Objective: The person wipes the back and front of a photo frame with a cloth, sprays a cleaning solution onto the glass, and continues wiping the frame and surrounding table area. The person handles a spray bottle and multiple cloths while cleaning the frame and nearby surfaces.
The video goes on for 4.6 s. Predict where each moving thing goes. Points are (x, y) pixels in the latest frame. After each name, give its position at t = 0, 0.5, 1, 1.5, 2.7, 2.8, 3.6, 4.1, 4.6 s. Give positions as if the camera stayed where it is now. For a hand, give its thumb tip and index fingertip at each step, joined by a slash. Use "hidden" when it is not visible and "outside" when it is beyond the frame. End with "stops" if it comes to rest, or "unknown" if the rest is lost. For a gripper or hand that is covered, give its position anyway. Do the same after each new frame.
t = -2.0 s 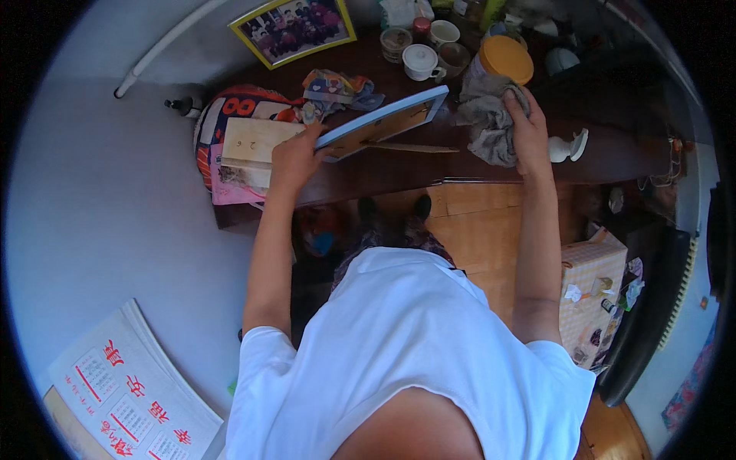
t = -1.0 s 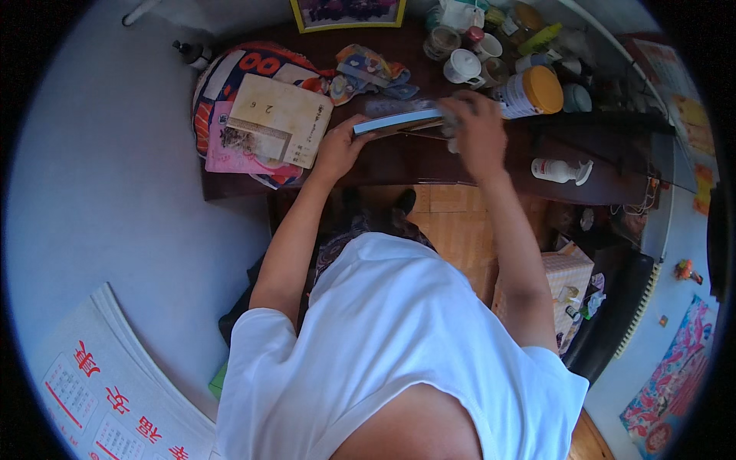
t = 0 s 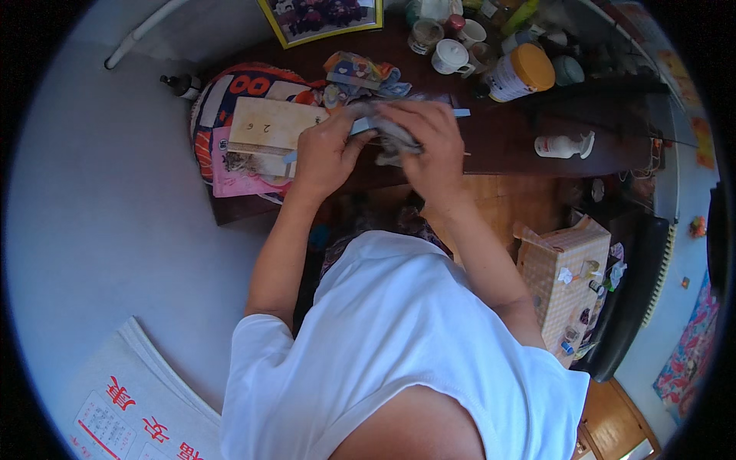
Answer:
light blue photo frame: (374, 124) (398, 120) (429, 121) (416, 123) (399, 129) (398, 130) (407, 127) (413, 139) (414, 147)
gray cleaning cloth: (391, 132) (437, 127) (468, 143) (473, 142) (456, 107) (449, 105) (469, 120) (472, 120) (488, 123)
left hand: (369, 130)/(366, 113) (389, 124)/(384, 110) (415, 115)/(411, 99) (427, 103)/(416, 88) (359, 138)/(357, 123) (358, 137)/(358, 124) (358, 141)/(360, 125) (366, 152)/(367, 137) (368, 159)/(370, 141)
right hand: (406, 140)/(387, 110) (444, 124)/(446, 104) (490, 121)/(483, 122) (504, 120)/(491, 114) (453, 119)/(463, 103) (454, 119)/(462, 103) (476, 93)/(480, 93) (475, 108)/(483, 96) (475, 124)/(486, 113)

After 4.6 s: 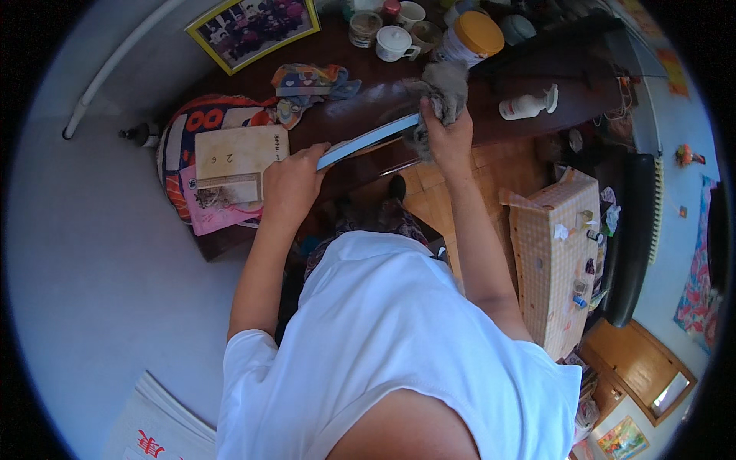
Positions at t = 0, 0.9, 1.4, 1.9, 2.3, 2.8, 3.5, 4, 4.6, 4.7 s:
light blue photo frame: (370, 140) (375, 134) (380, 134) (368, 132) (339, 110) (336, 107) (338, 117) (351, 124) (311, 126) (314, 128)
gray cleaning cloth: (440, 98) (269, 178) (286, 183) (453, 97) (447, 97) (390, 103) (311, 143) (369, 159) (393, 157) (402, 155)
left hand: (328, 164)/(326, 145) (313, 174)/(305, 157) (317, 172)/(310, 158) (324, 171)/(320, 153) (288, 124)/(292, 118) (282, 114)/(284, 106) (260, 117)/(281, 113) (275, 124)/(295, 121) (246, 158)/(256, 151) (247, 162)/(258, 153)
right hand: (427, 103)/(436, 88) (304, 177)/(275, 156) (309, 176)/(282, 161) (455, 93)/(464, 74) (444, 91)/(442, 79) (396, 120)/(397, 100) (319, 162)/(311, 134) (352, 185)/(342, 172) (398, 187)/(397, 171) (403, 179)/(408, 165)

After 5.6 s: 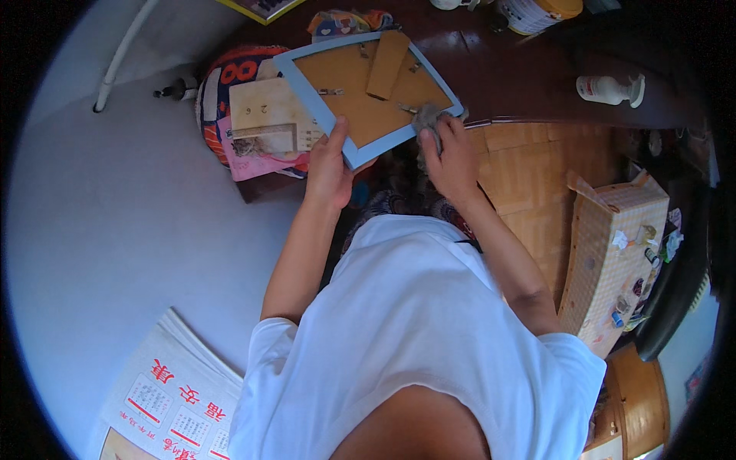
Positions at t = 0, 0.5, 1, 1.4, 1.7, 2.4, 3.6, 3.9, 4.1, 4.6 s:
light blue photo frame: (370, 92) (380, 85) (384, 76) (378, 72) (384, 68) (363, 77) (430, 102) (424, 113) (411, 126) (392, 117)
gray cleaning cloth: (430, 124) (417, 131) (419, 96) (452, 68) (391, 81) (462, 57) (518, 80) (513, 68) stops
small white-backed photo: hidden hidden hidden hidden hidden hidden (404, 55) (403, 63) (402, 78) (395, 74)
left hand: (340, 117)/(355, 117) (349, 113)/(372, 116) (343, 108)/(352, 104) (331, 101)/(339, 97) (324, 102)/(337, 96) (313, 117)/(322, 117) (363, 132)/(402, 99) (360, 136)/(392, 112) (355, 155)/(383, 135) (328, 148)/(321, 141)
right hand: (423, 136)/(433, 126) (415, 159)/(412, 143) (415, 126)/(412, 108) (414, 99)/(414, 80) (382, 121)/(373, 107) (437, 76)/(438, 62) (526, 82)/(537, 79) (505, 100)/(483, 109) (485, 111)/(466, 114) (456, 126)/(449, 119)

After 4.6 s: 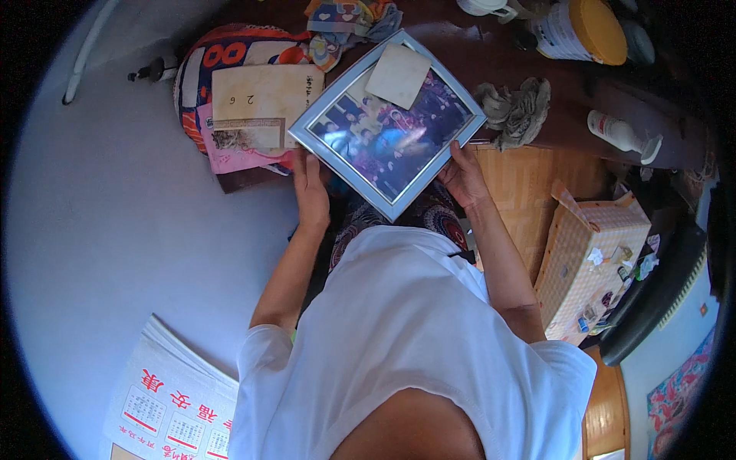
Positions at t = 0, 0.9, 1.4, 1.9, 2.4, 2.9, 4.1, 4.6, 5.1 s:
light blue photo frame: (388, 124) (267, 141) (283, 139) (359, 108) (393, 99) (397, 93) (414, 100) (421, 90) (383, 105)
white spray bottle: (622, 135) (622, 135) (622, 135) (622, 135) (628, 143) (543, 219) (453, 176) (544, 183) (612, 131)
colorful patterned cloth: (348, 23) (363, 20) (401, 49) (368, 24) stops
small white-backed photo: (398, 76) (238, 77) (270, 71) (398, 48) (448, 42) (448, 41) (466, 50) (452, 46) (394, 62)
left hand: (314, 154)/(307, 141) (224, 206)/(236, 188) (233, 192)/(245, 178) (269, 148)/(291, 136) (299, 116)/(317, 106) (308, 114)/(324, 105) (350, 114)/(370, 108) (347, 111)/(365, 112) (310, 139)/(328, 131)
right hand: (455, 142)/(448, 131) (404, 22)/(409, 0) (433, 64)/(435, 49) (613, 137)/(625, 164) (644, 132)/(645, 127) (526, 157)/(515, 123) (416, 116)/(423, 105) (577, 143)/(583, 91) (642, 129)/(649, 129)

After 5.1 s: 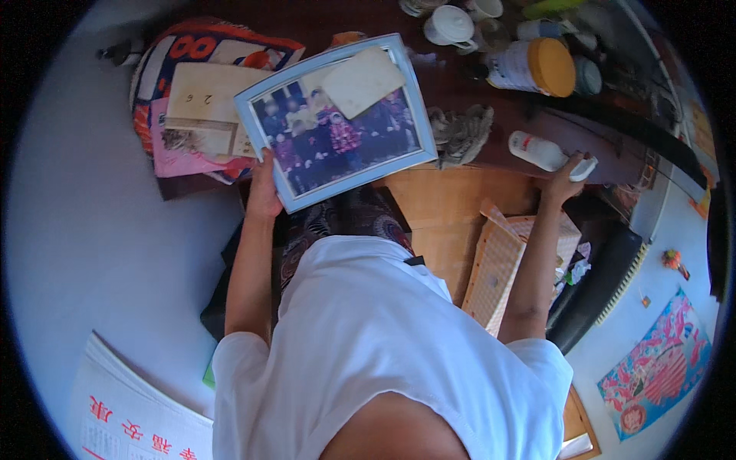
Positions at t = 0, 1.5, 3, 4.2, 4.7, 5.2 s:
light blue photo frame: (339, 122) (356, 117) stops
gray cleaning cloth: (461, 135) (467, 144) (400, 130) (389, 128) (391, 128) (400, 147)
small white-backed photo: (362, 82) (377, 84) (372, 71) stops
left hand: (266, 148)/(282, 142) (294, 127)/(308, 129) (310, 132)/(322, 127) (299, 129)/(323, 125) (295, 126)/(324, 122) (292, 122)/(318, 122)
right hand: (577, 153)/(584, 153) (500, 169)/(505, 160) (361, 145)/(355, 117) (320, 117)/(317, 88) (323, 108)/(318, 85) (391, 173)/(375, 158)

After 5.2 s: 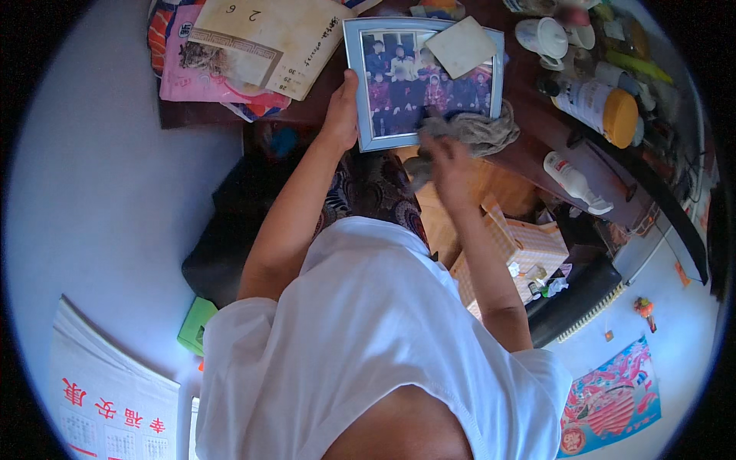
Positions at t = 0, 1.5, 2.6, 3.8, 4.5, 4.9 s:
light blue photo frame: (425, 82) (415, 80) (410, 77) (417, 79) (429, 78) (407, 78)
gray cleaning cloth: (466, 136) (486, 123) (449, 131) (490, 126) stops
small white-backed photo: (461, 47) (461, 47) (461, 47) (461, 47) (448, 77) (403, 90)
left hand: (349, 69)/(374, 77) (342, 58)/(357, 71) (335, 55)/(346, 68) (370, 51)/(346, 34) (458, 44)/(459, 36) (335, 72)/(317, 70)
right hand: (438, 155)/(427, 135) (459, 118)/(461, 98) (364, 135)/(359, 124) (457, 126)/(470, 112) (456, 134)/(467, 116) (461, 130)/(466, 110)

